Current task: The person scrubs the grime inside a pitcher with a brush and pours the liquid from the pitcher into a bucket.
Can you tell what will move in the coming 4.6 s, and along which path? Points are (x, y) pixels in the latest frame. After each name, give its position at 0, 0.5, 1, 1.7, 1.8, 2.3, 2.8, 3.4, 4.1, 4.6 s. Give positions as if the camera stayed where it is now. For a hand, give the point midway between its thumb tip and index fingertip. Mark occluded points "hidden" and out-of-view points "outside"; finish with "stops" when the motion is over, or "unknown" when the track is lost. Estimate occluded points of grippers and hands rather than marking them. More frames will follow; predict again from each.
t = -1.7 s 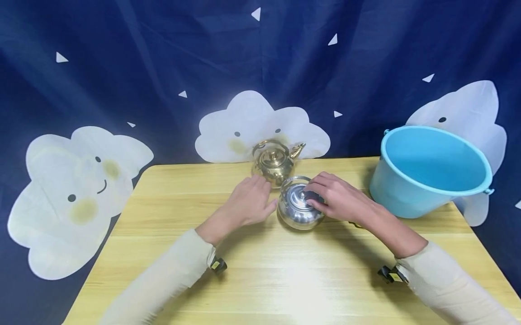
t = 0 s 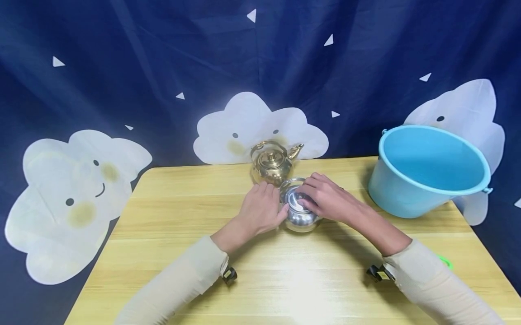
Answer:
silver teapot lid: (301, 199) (300, 200) (301, 200) (304, 201) (303, 201) (305, 203) (314, 207) (320, 215) (324, 225) (328, 229)
right hand: (297, 199) (297, 198) (298, 198) (303, 198) (303, 198) (305, 201) (315, 204) (319, 212) (323, 223) (327, 226)

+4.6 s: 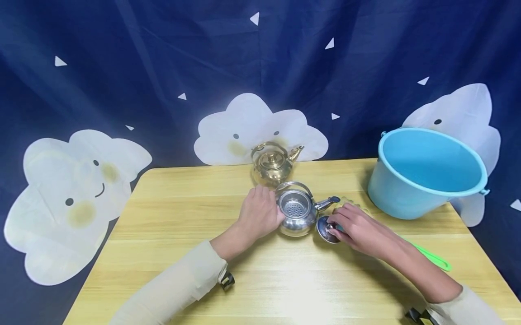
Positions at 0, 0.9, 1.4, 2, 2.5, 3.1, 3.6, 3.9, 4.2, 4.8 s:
silver teapot lid: (329, 229) (331, 236) stops
right hand: (328, 227) (332, 235) (331, 237) (329, 238) (328, 237) (327, 231) (319, 225) (311, 223) (303, 223) (294, 222)

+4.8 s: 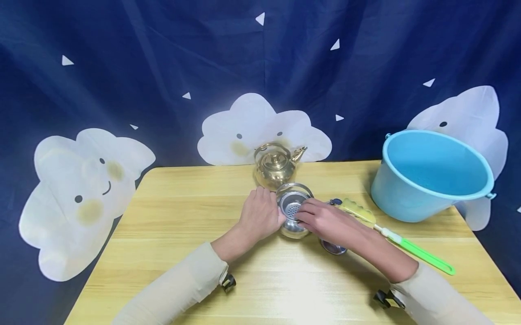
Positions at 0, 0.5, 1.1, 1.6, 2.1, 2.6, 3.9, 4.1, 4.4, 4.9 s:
metal tea strainer basket: (296, 207) (296, 207) (295, 207) (295, 206) (295, 205) (295, 204) (300, 195) (304, 193) (310, 190) (323, 184)
right hand: (296, 222) (293, 222) (294, 222) (298, 220) (298, 217) (297, 214) (306, 208) (308, 206) (314, 203) (326, 196)

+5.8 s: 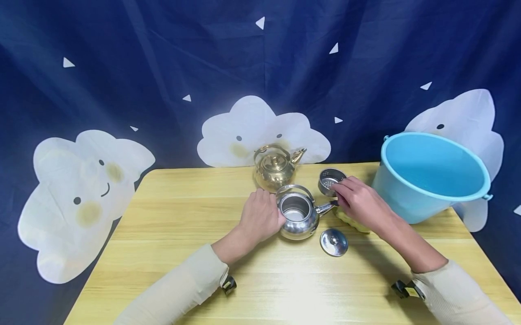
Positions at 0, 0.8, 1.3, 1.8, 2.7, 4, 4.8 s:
metal tea strainer basket: (332, 181) (335, 184) (331, 190) stops
right hand: (335, 192) (338, 194) (336, 199) (336, 201) (338, 200) (377, 230) (392, 239)

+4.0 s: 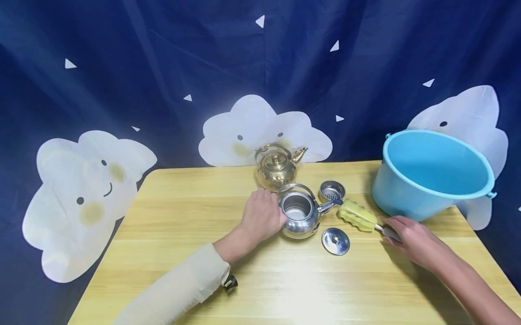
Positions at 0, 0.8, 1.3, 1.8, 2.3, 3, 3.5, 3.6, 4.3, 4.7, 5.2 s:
yellow sponge brush with green handle: (392, 235) (393, 235) (395, 233) (400, 230) (394, 224) (372, 216) (355, 214) (353, 213) (341, 203) (332, 194) (333, 196)
right hand: (379, 229) (394, 238) (397, 234) (401, 232) (397, 229) (373, 218) (356, 216) (355, 216) (344, 204) (336, 200) (334, 204)

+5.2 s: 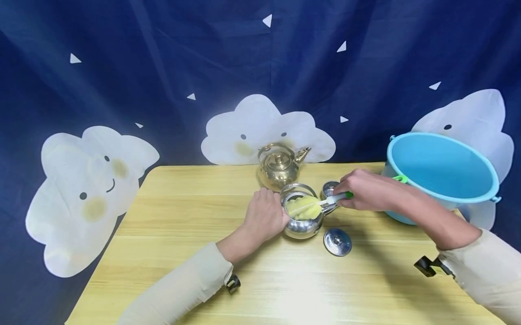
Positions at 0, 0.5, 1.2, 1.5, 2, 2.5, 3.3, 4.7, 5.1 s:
yellow sponge brush with green handle: (337, 198) (334, 200) (330, 202) (328, 203) (318, 197) (302, 181) (314, 177) (339, 193) (347, 194)
right hand: (338, 205) (335, 205) (331, 203) (324, 206) (328, 206) (308, 186) (317, 179) (340, 196) (344, 198)

